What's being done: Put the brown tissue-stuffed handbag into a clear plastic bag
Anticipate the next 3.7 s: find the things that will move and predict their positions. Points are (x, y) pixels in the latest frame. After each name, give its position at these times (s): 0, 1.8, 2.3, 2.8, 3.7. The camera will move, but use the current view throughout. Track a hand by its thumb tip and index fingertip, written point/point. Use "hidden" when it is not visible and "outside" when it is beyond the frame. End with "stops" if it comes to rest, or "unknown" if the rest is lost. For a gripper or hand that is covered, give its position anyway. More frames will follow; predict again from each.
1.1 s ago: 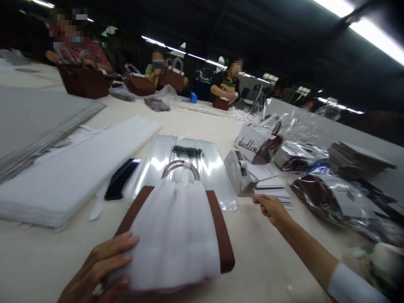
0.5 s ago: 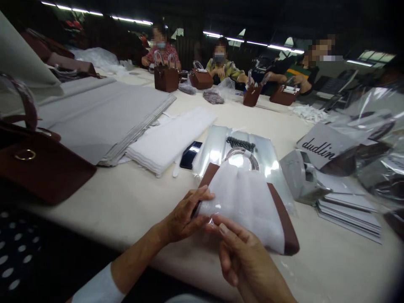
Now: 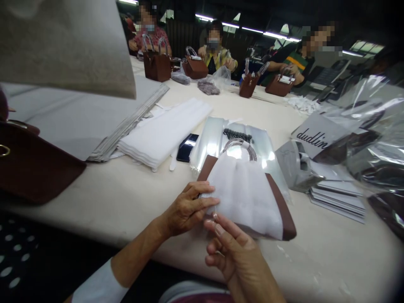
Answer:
brown handbag wrapped in white foam sheet: (245, 195) (252, 196) (310, 201) (368, 207) (368, 207)
right hand: (217, 224)/(213, 216) (265, 127)/(264, 146) unknown

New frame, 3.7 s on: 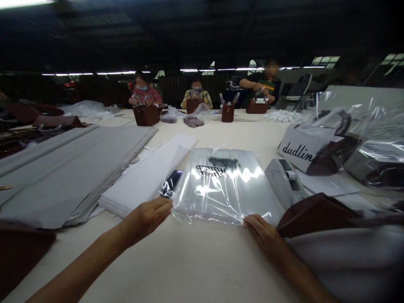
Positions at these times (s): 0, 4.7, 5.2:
brown handbag wrapped in white foam sheet: (344, 248) (344, 248) outside
clear plastic bag with black logo: (213, 189) (212, 210) (223, 226)
left hand: (169, 213)/(173, 212) (229, 202)/(231, 197) (232, 205)/(231, 201)

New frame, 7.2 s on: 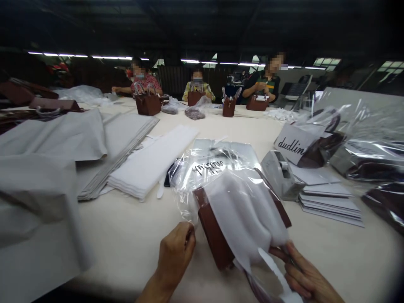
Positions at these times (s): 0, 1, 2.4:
brown handbag wrapped in white foam sheet: (243, 215) (240, 193) (226, 172)
clear plastic bag with black logo: (218, 181) (241, 173) (220, 184)
left hand: (191, 233)/(193, 234) (206, 210)/(191, 196) unknown
right hand: (288, 244)/(277, 251) (273, 231)/(263, 234) (252, 209)/(244, 208)

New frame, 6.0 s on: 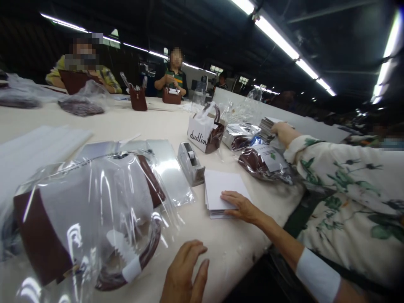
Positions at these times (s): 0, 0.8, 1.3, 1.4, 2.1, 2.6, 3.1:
left hand: (206, 254)/(209, 241) (215, 206)/(214, 201) (214, 205)/(214, 202) (214, 208)/(214, 201) (212, 209)/(214, 203) (212, 209)/(214, 205) (214, 189)/(213, 188)
right hand: (224, 213)/(219, 197) (225, 213)/(220, 196) (223, 212)/(220, 197) (223, 213)/(219, 197) (218, 174)/(219, 174) (223, 172)/(223, 169) (231, 175)/(228, 172)

